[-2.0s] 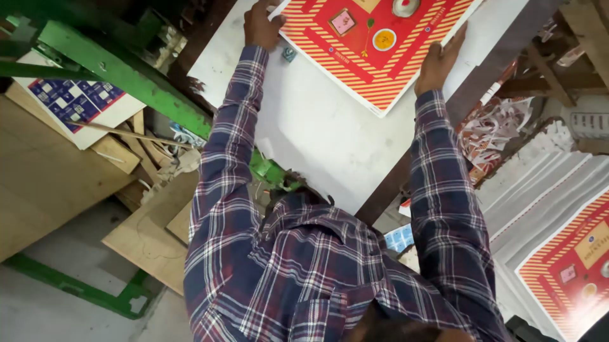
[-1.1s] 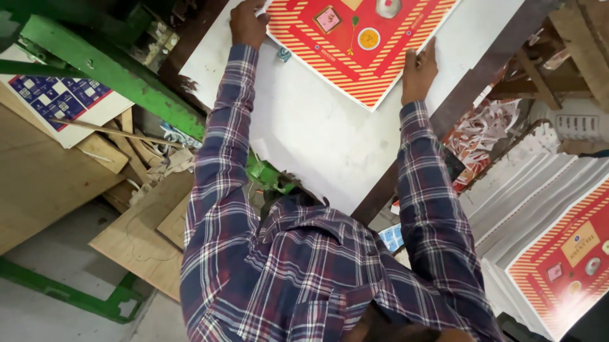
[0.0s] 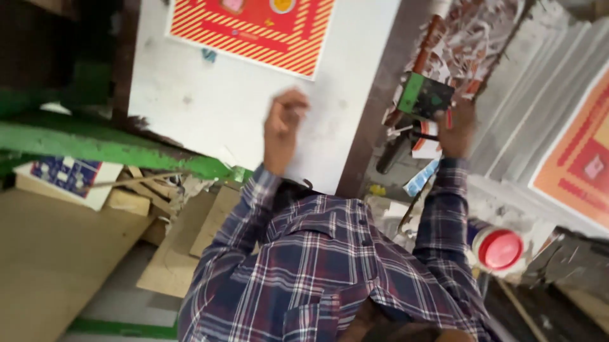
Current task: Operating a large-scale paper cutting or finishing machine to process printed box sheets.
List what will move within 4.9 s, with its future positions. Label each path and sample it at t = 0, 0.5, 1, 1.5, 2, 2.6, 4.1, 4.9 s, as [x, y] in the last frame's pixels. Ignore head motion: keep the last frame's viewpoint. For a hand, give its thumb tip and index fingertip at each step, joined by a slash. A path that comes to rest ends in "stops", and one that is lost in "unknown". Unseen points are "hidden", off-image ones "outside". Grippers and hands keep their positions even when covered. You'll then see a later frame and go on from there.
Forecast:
red printed box sheet: [582, 157] [582, 157] [594, 197] outside [572, 111] [404, 63] outside outside
left hand: [299, 113]/[300, 97] [429, 207]/[436, 202] [498, 186]/[501, 184] [594, 182]/[593, 166] [521, 49]/[510, 48] [278, 107]/[278, 78] [155, 16]/[143, 20] [203, 55]/[166, 35]
right hand: [441, 110]/[456, 98] [542, 164]/[563, 166] [551, 163]/[562, 163] outside [542, 195]/[523, 165] [427, 141]/[452, 107] [382, 33]/[378, 14] [411, 107]/[423, 91]

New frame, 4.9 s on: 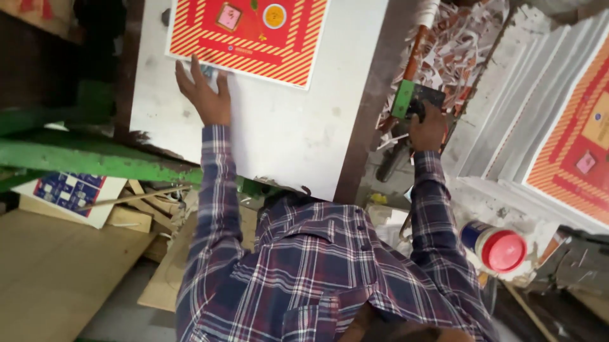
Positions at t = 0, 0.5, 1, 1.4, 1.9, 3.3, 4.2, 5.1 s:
red printed box sheet: [580, 143] [580, 143] [580, 143] [568, 210] [597, 220] [265, 14] [215, 42] hidden
left hand: [224, 72]/[194, 56] [386, 253]/[403, 242] [386, 171]/[390, 170] [454, 200]/[456, 199] [572, 213]/[569, 204] [181, 31]/[170, 24] [233, 106]/[222, 89] [445, 196]/[448, 194]
right hand: [414, 116]/[425, 101] [442, 130]/[460, 111] [533, 188]/[548, 190] [532, 189]/[544, 189] [571, 197]/[574, 196] [318, 29]/outside [399, 112]/[420, 86] unknown

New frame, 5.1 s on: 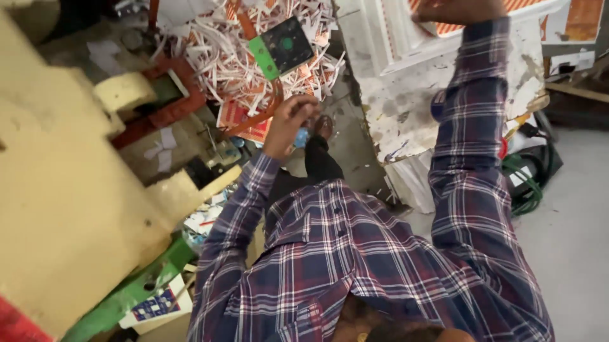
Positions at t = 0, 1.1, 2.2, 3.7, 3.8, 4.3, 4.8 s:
red printed box sheet: hidden outside [50, 92] [47, 108] stops
left hand: [311, 107]/[317, 102] [425, 26]/[431, 26] [15, 179]/outside [220, 231]/[225, 215] [243, 229]/[250, 214] [353, 115]/[357, 106] [430, 36]/[432, 41]

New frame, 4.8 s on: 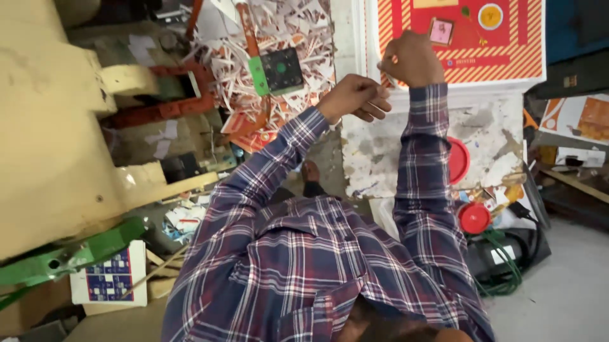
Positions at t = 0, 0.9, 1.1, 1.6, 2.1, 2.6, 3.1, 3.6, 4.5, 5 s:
red printed box sheet: [462, 28] [400, 11] [368, 22] [173, 66] [117, 47] outside [304, 15] [284, 13] outside outside
left hand: [381, 88]/[387, 95] [308, 55]/[318, 50] [274, 51]/[284, 38] [102, 139]/[106, 117] [96, 132]/[100, 115] [184, 85]/[198, 70] [287, 75]/[293, 56] [170, 100]/[204, 89] [253, 52]/[277, 66] [273, 34]/outside
right hand: [380, 65]/[391, 62] [379, 144]/[368, 140] [377, 135]/[354, 126] [269, 117]/[274, 90] [231, 84]/[237, 48] [343, 34]/outside [267, 50]/[286, 33] [265, 64]/[286, 67] [272, 47]/[280, 52] [296, 80]/[285, 58]

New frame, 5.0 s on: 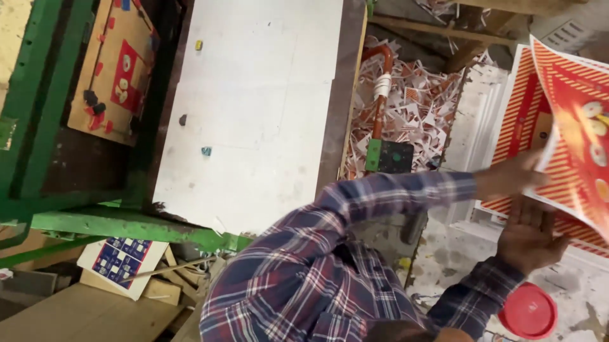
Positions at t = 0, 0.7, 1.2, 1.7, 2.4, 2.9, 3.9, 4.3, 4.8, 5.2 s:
red printed box sheet: [576, 138] [389, 121] [222, 76] [209, 53] [192, 61] stops
red printed box sheet: [523, 109] [523, 109] [523, 109] [523, 109] [523, 109] [523, 109] [608, 193] [572, 135] [515, 127] [387, 138]
left hand: [546, 180]/[556, 154] [354, 123]/[367, 109] [225, 123]/[226, 112] [199, 120]/[193, 116] [210, 113]/[186, 108] [219, 146]/[205, 137] [413, 212]/[418, 208] [514, 180]/[516, 197] [449, 126]/[458, 119] [301, 156]/[308, 142]
right hand: [565, 229]/[556, 205] [463, 205]/[476, 184] [315, 125]/[327, 99] [297, 116]/[296, 99] [380, 154]/[394, 135] [374, 162]/[381, 149] [523, 203]/[532, 201] [508, 192]/[520, 192] [465, 246]/[449, 227] [419, 211]/[420, 194]

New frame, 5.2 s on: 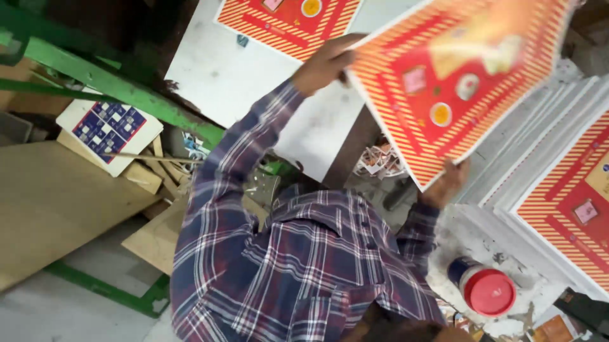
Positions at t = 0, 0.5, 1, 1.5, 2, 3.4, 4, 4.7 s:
red printed box sheet: [457, 71] [347, 6] outside outside stops
red printed box sheet: [576, 204] [576, 204] [576, 204] [576, 204] [576, 204] [582, 294] [602, 214] [429, 108]
left hand: [360, 56]/[373, 41] [244, 32]/[245, 14] outside outside [332, 120]/[337, 110] [504, 253]/[512, 250] [519, 183]/[523, 181] [312, 113]/[321, 97]
right hand: [452, 161]/[460, 145] [379, 76]/[403, 53] [344, 33]/[359, 10] [408, 117]/[426, 104] [419, 140]/[437, 128] [534, 239]/[540, 242] [479, 279]/[471, 264] [423, 199]/[451, 180]

